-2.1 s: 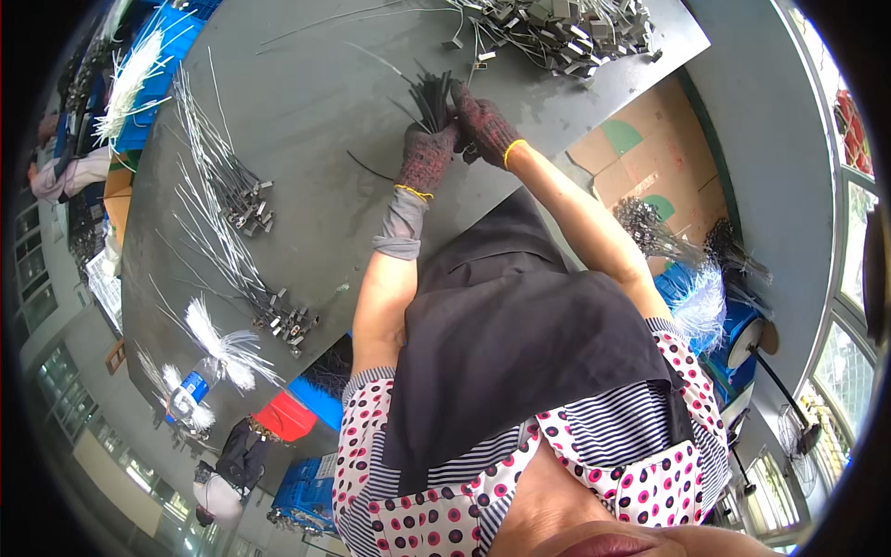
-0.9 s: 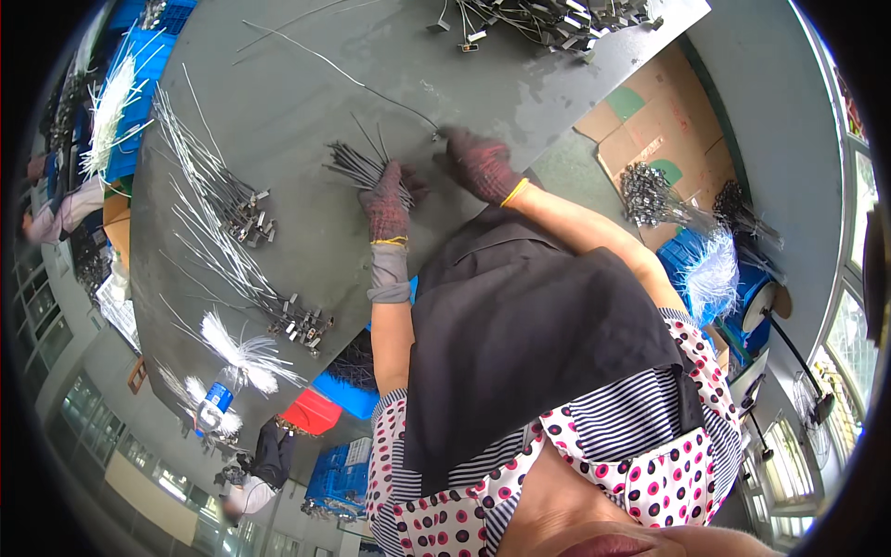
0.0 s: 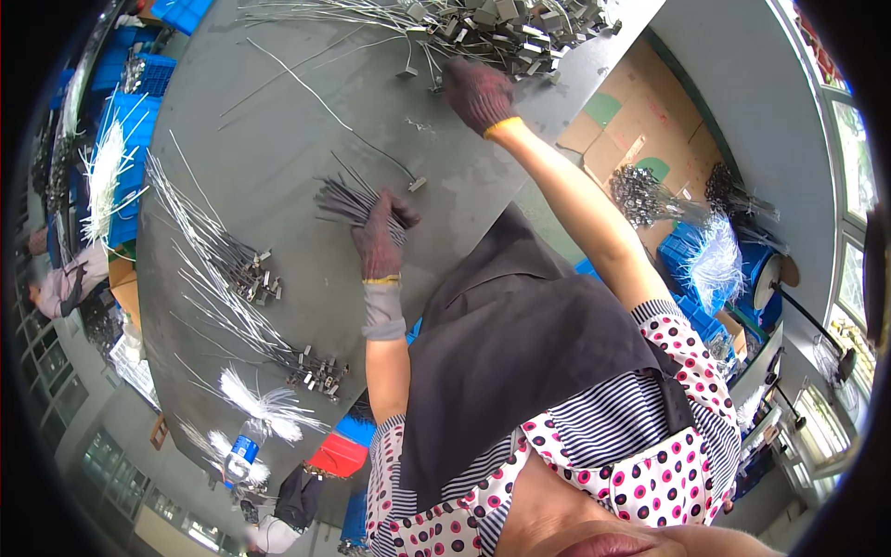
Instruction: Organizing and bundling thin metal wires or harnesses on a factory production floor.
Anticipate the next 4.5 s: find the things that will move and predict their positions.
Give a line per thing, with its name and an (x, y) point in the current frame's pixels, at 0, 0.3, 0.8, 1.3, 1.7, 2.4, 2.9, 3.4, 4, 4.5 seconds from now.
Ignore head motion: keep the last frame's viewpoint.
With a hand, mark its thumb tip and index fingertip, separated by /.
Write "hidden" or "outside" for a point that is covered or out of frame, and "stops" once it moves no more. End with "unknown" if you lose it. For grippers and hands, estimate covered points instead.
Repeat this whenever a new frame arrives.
bundle of black sleeves: (356, 203) (426, 259) (440, 210) (412, 61) (400, 34) (436, 228) (456, 161) (423, 142) (362, 177) (345, 189)
white wire with metal connector: hidden (386, 31) (432, 58) (463, 64) (505, 120) (498, 190) (579, 222) (541, 193) (506, 215) (494, 222)
left hand: (383, 198)/(395, 197) (455, 276)/(463, 270) (480, 229)/(482, 228) (460, 83)/(452, 63) (427, 64)/(429, 53) (467, 255)/(470, 250) (467, 143)/(475, 139) (471, 141)/(467, 129) (394, 153)/(397, 149) (376, 166)/(385, 163)
right hand: (447, 75)/(452, 72) (450, 85)/(460, 84) (511, 132)/(504, 125) (490, 125)/(482, 123) (572, 243)/(563, 242) (540, 233)/(533, 221) (576, 241)/(572, 247) (599, 279)/(599, 279) (609, 278)/(608, 278) (601, 262)/(601, 259)

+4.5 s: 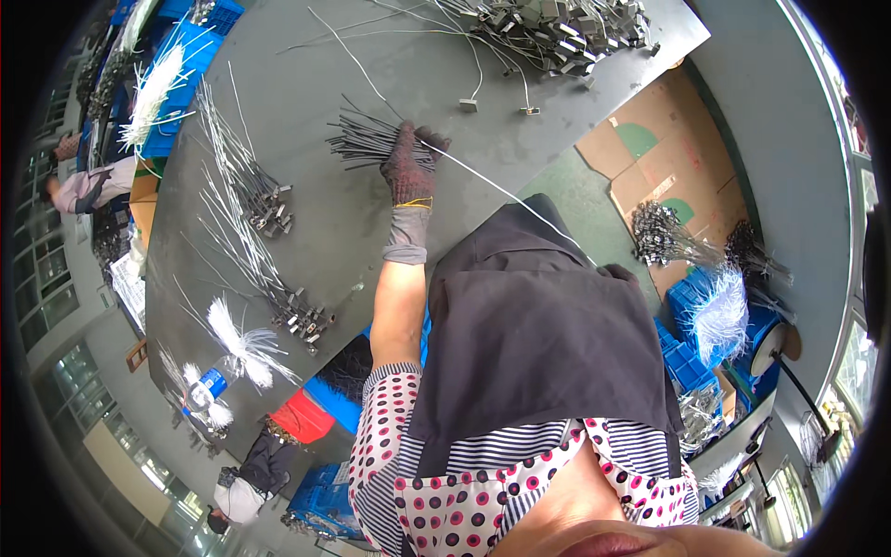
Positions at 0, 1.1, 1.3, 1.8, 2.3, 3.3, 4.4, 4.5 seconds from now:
bundle of black sleeves: (373, 141) (447, 83) (426, 98) (467, 109) (446, 95) (454, 95) (413, 94) (412, 95)
white wire with metal connector: (501, 189) (395, 62) stops
white wire with metal connector: (448, 31) (452, 29) (459, 33) (495, 103) (544, 166) (424, 59) hidden hidden
left hand: (406, 126)/(415, 127) (467, 102)/(465, 111) (439, 112)/(433, 120) (499, 116)/(509, 117) (481, 92)/(488, 91) (494, 101)/(495, 107) (452, 85)/(458, 83) (451, 85)/(456, 83)
right hand: (605, 271)/(605, 270) (503, 79)/(520, 77) (522, 97)/(532, 97) (574, 230)/(569, 231) (612, 302)/(609, 304) (499, 77)/(498, 97) (606, 287)/(608, 291) (607, 287)/(610, 292)

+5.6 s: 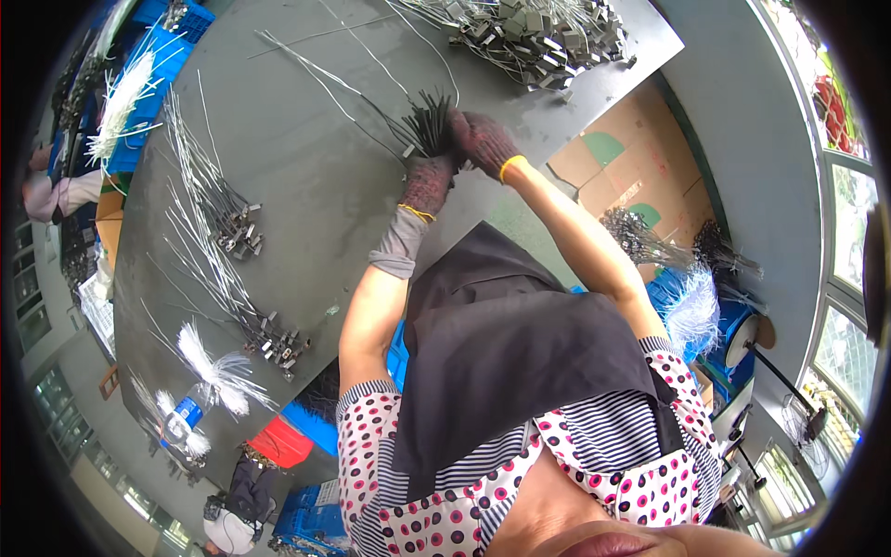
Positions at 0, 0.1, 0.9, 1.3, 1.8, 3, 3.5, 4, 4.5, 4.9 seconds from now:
bundle of black sleeves: (432, 128) (410, 127) (415, 110) (397, 110) (383, 116) (356, 137) (421, 146) (429, 124) (393, 128) (412, 121)
white wire with metal connector: (381, 67) (356, 66) (356, 66) (356, 66) (356, 66) hidden hidden hidden hidden hidden
white wire with metal connector: (416, 33) (400, 32) (438, 94) (498, 176) (507, 186) (496, 196) (434, 117) (394, 64) (377, 54) (377, 54)
white wire with metal connector: hidden hidden hidden hidden hidden hidden hidden hidden (400, 1) (437, 31)
left hand: (452, 169)/(457, 155) (435, 164)/(437, 151) (452, 118)/(457, 119) (436, 105)/(439, 106) (423, 109)/(428, 108) (389, 124)/(403, 131) (462, 147)/(470, 148) (469, 139)/(468, 129) (401, 142)/(394, 148) (447, 128)/(448, 131)
right hand: (445, 113)/(456, 121) (435, 105)/(451, 111) (509, 198)/(503, 199) (574, 282)/(573, 282) (588, 275)/(588, 278) (587, 272)/(592, 279) (527, 209)/(531, 219) (473, 105)/(473, 123) (466, 47)/(468, 32) (498, 88)/(504, 86)

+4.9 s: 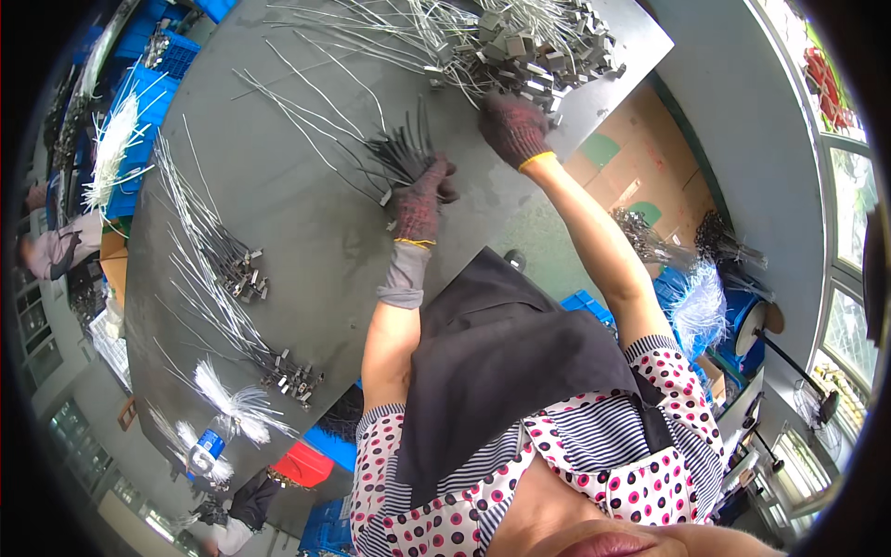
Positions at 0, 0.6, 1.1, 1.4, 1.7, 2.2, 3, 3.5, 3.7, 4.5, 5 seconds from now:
bundle of black sleeves: (406, 156) (456, 144) (414, 146) (385, 153) (367, 161) (448, 157) (421, 146) (452, 141) (458, 142) (473, 160) (407, 156)
white wire with metal connector: (425, 58) (496, 151) (530, 216) (523, 215) (497, 220) (339, 99) hidden hidden hidden hidden hidden
white wire with metal connector: hidden hidden hidden hidden hidden hidden (429, 67) (468, 108) (508, 178) (513, 191) (426, 146)
left hand: (442, 163)/(443, 163) (506, 167)/(507, 156) (457, 134)/(465, 136) (425, 142)/(434, 144) (403, 157)/(414, 158) (485, 177)/(483, 171) (455, 155)/(455, 164) (487, 153)/(493, 154) (493, 149)/(502, 151) (503, 175)/(508, 171) (455, 151)/(460, 150)
right hand: (491, 115)/(496, 111) (568, 273)/(563, 271) (597, 319)/(596, 325) (593, 305)/(594, 315) (579, 294)/(583, 303) (487, 143)/(490, 137) (486, 120)/(494, 115) (523, 187)/(522, 184) (563, 279)/(560, 283) (572, 265)/(570, 272) (515, 227)/(505, 237)

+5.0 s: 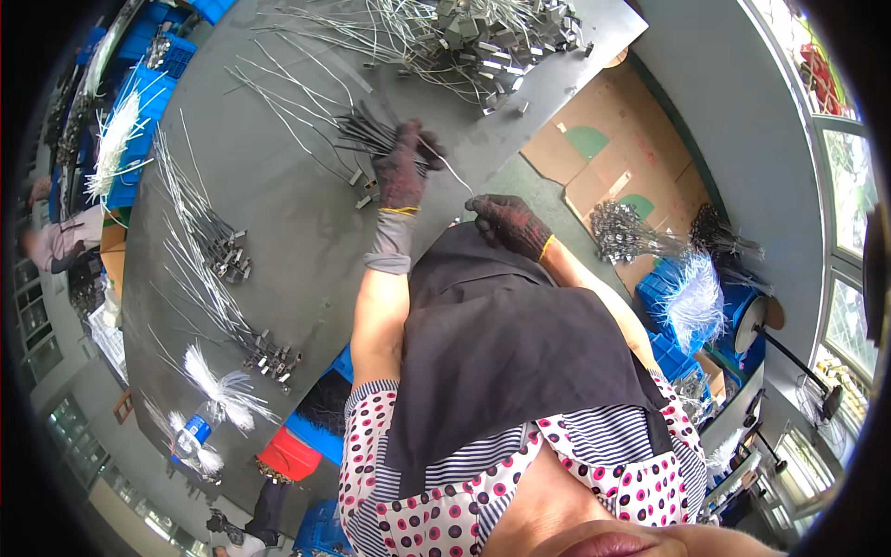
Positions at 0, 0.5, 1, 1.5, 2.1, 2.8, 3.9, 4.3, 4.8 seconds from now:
bundle of black sleeves: (372, 135) (382, 130) (370, 134) (441, 142) (424, 127) (411, 142) (414, 132) (460, 131) (412, 118)
white wire with metal connector: (390, 125) (342, 107) hidden hidden hidden hidden hidden hidden hidden
white wire with metal connector: hidden hidden (434, 69) (461, 86) (513, 200) (458, 165) hidden hidden hidden
white wire with metal connector: hidden hidden hidden hidden hidden hidden (447, 80) (506, 185) (516, 206)
left hand: (416, 128)/(423, 129) (420, 137)/(420, 131) (385, 142)/(383, 152) (467, 154)/(471, 161) (455, 130)/(464, 132) (444, 144)/(453, 145) (443, 142)/(445, 153) (491, 145)/(497, 147) (447, 118)/(458, 125)
right hand: (479, 200)/(472, 213) (433, 137)/(429, 151) (485, 94)/(498, 83) (524, 156)/(532, 155) (584, 314)/(586, 321) (548, 238)/(546, 238) (498, 168)/(505, 164) (564, 295)/(559, 291) (580, 326)/(578, 318)

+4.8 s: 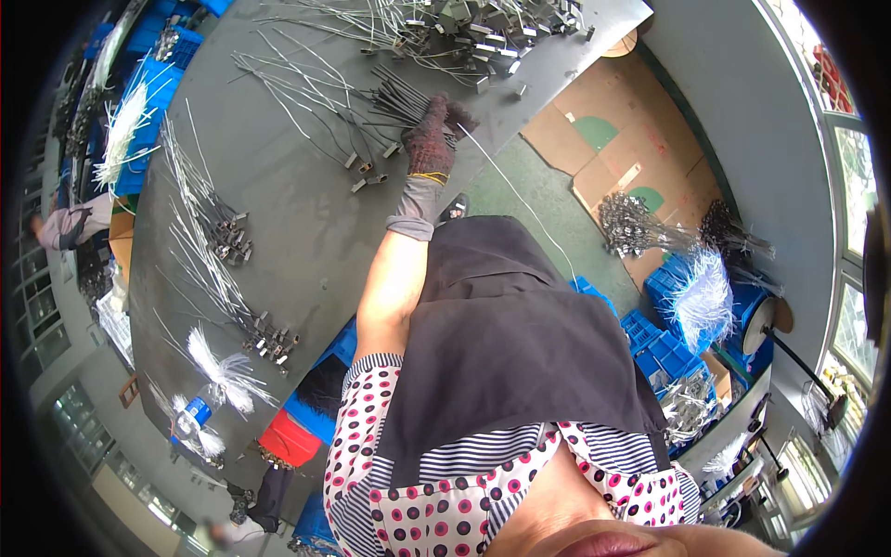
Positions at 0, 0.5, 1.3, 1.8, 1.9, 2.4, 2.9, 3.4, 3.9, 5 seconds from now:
bundle of black sleeves: (405, 104) (344, 132) (387, 122) (368, 131) (366, 140) (312, 174) (417, 107) (379, 101) (371, 121) (355, 153)
white wire with metal connector: (515, 192) (483, 187) (306, 87) hidden hidden hidden hidden hidden hidden hidden
white wire with metal connector: hidden hidden hidden (359, 36) (368, 36) (395, 54) (453, 129) (491, 175) (495, 156) (381, 150)
left hand: (440, 103)/(451, 110) (379, 115)/(391, 116) (418, 132)/(415, 120) (394, 158)/(405, 143) (391, 167)/(402, 150) (347, 161)/(356, 162) (447, 117)/(457, 116) (412, 90)/(428, 97) (404, 114)/(419, 120) (397, 151)/(410, 154)
right hand: (584, 317)/(581, 309) (581, 290)/(579, 288) (418, 101)/(431, 102) (414, 63)/(423, 58) (423, 59)/(430, 53) (429, 62)/(435, 55) (523, 217)/(520, 221) (578, 300)/(580, 302) (570, 262)/(570, 273) (494, 216)/(493, 221)

